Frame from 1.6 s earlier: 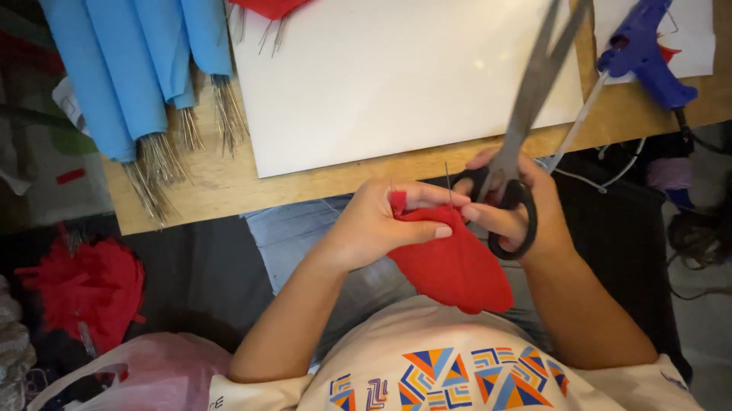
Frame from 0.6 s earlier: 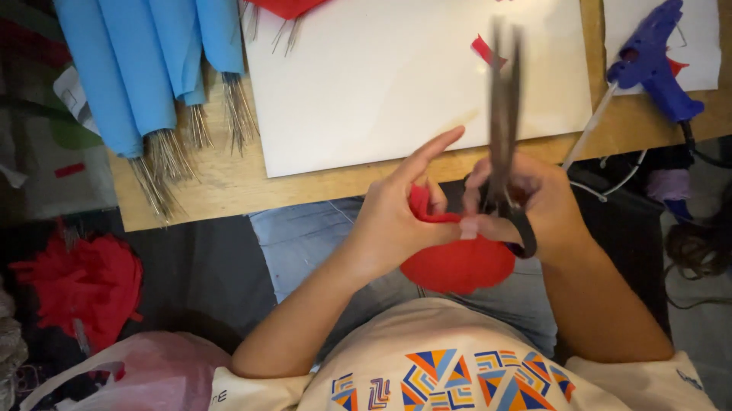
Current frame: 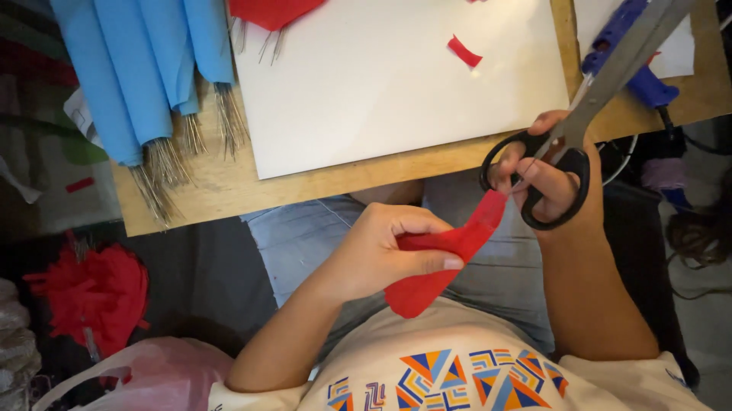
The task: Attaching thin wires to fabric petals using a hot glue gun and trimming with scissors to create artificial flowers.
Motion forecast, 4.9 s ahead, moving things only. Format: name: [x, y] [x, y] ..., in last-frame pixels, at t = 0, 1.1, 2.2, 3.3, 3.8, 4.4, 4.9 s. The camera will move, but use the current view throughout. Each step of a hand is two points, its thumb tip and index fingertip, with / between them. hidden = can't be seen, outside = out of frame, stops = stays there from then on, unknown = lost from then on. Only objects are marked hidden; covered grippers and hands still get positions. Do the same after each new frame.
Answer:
black-handled scissors: [572, 129] [537, 199] [565, 318] [557, 305] [535, 296] [512, 276] [507, 274]
red fabric petal with wires: [444, 253] [498, 294] [451, 236] [464, 258] [486, 287] [474, 277] [469, 270]
left hand: [457, 262]/[460, 250] [479, 277]/[517, 253] [445, 239]/[456, 248] [455, 238]/[462, 243] [462, 269]/[475, 269] [467, 263]/[470, 255] [460, 257]/[457, 253]
right hand: [527, 163]/[535, 137] [498, 265]/[499, 226] [591, 351]/[558, 343] [569, 339]/[539, 320] [564, 335]/[527, 317] [533, 315]/[475, 302] [530, 312]/[520, 306]

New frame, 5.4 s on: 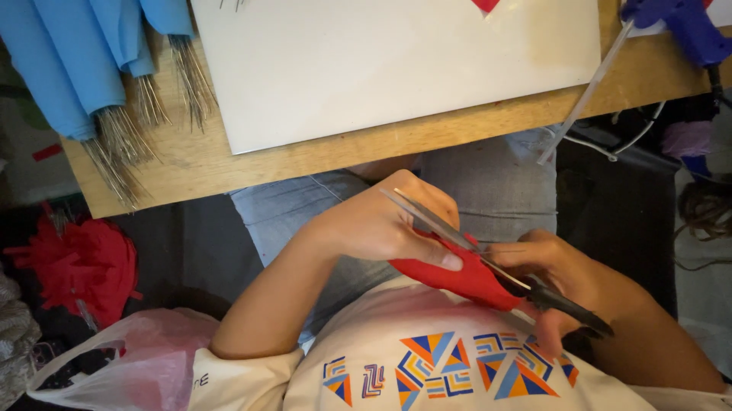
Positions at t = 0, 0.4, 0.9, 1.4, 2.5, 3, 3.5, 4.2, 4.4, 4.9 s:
black-handled scissors: [498, 267] [664, 120] [603, 122] [546, 238] [536, 242] [536, 241] [540, 210] [594, 129] [523, 173] [597, 210]
red fabric petal with wires: [461, 274] [393, 180] [412, 97] [497, 213] [484, 218] [487, 212] [476, 201] [436, 230] [450, 247] [365, 126]
left hand: [459, 261]/[452, 257] [432, 132]/[413, 136] [435, 49]/[433, 48] [480, 169]/[487, 159] [476, 192]/[477, 180] [464, 183]/[468, 178] [462, 187]/[462, 175] [469, 251]/[450, 247] [470, 240]/[458, 234] [404, 271]/[442, 174]
right hand: [564, 338]/[494, 296] [675, 185]/[584, 147] [555, 153]/[564, 137] [507, 256]/[522, 247] [524, 284]/[523, 266] [528, 287]/[521, 266] [525, 253]/[527, 242] [525, 242]/[554, 202] [482, 249]/[494, 216] [491, 235]/[543, 203]

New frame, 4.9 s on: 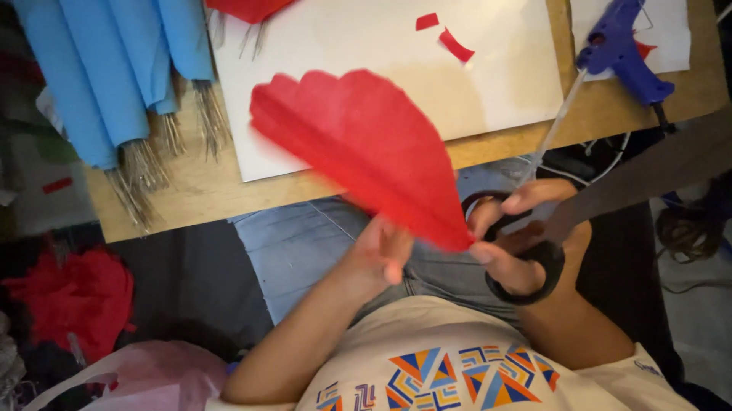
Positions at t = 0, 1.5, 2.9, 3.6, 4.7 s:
black-handled scissors: [566, 213] [486, 253] [482, 244] [471, 235] [553, 186]
red fabric petal with wires: [366, 148] [337, 118] [343, 112] [346, 118] [372, 135]
left hand: [403, 274]/[434, 191] [429, 187]/[409, 159] [427, 174]/[413, 169] [428, 176]/[414, 163] [437, 189]/[421, 162]
right hand: [479, 240]/[521, 211] [470, 291]/[473, 275] [465, 277]/[473, 266] [454, 266]/[462, 257] [498, 208]/[516, 179]

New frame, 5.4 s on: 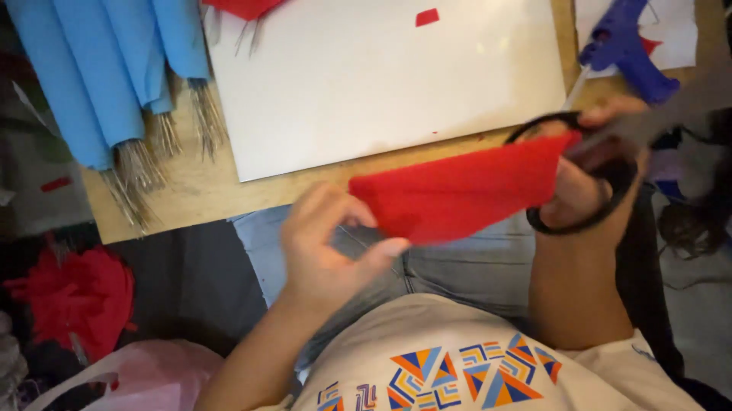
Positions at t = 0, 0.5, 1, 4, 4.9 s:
red fabric petal with wires: [463, 194] [579, 253] [657, 293] hidden hidden
long red fabric scrap: [443, 41] [443, 41] [551, 127] hidden hidden
left hand: [399, 239]/[376, 229] [441, 151]/[435, 147] [516, 143]/[515, 147] unknown

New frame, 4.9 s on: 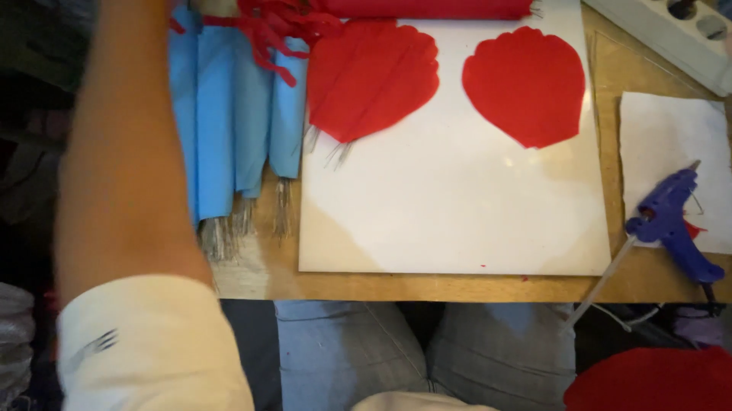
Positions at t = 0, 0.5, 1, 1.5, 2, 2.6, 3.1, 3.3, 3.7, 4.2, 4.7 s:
black-handled scissors: hidden hidden hidden [597, 327] [601, 376] [553, 360] [561, 354] [576, 357] [550, 382] [561, 362] outside
red fabric petal with wires: hidden hidden hidden [482, 377] [481, 381] [492, 390] [482, 358] [484, 361] [506, 358] [488, 388] [483, 389]

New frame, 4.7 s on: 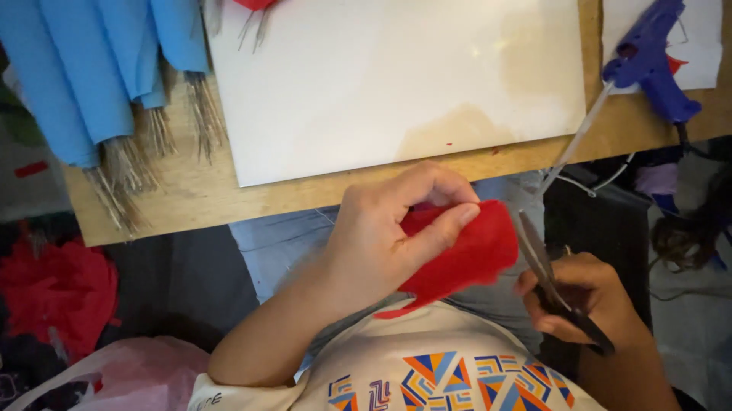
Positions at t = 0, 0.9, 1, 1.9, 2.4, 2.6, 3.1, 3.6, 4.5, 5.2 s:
black-handled scissors: [547, 283] [540, 295] [539, 292] [604, 198] [565, 226] [531, 236] [519, 281] [511, 270] [514, 264] [514, 262]
red fabric petal with wires: [460, 253] [479, 261] [478, 263] [440, 261] [449, 269] [444, 269] [454, 248] [450, 227] [449, 223] [451, 233]
left hand: [468, 209]/[472, 205] [478, 215]/[476, 205] [480, 217]/[477, 205] [448, 200]/[444, 201] [473, 234]/[473, 224] [461, 228]/[463, 218] [462, 222]/[457, 211] [462, 204]/[455, 196] [455, 192]/[447, 180] [460, 200]/[453, 187]
right hand: [539, 326]/[522, 294] [512, 311]/[513, 292] [514, 309]/[518, 297] [533, 263]/[553, 186] [485, 256]/[519, 224] [502, 280]/[502, 242] [510, 321]/[511, 315] [498, 308]/[497, 295] [504, 306]/[511, 302] [508, 310]/[512, 309]

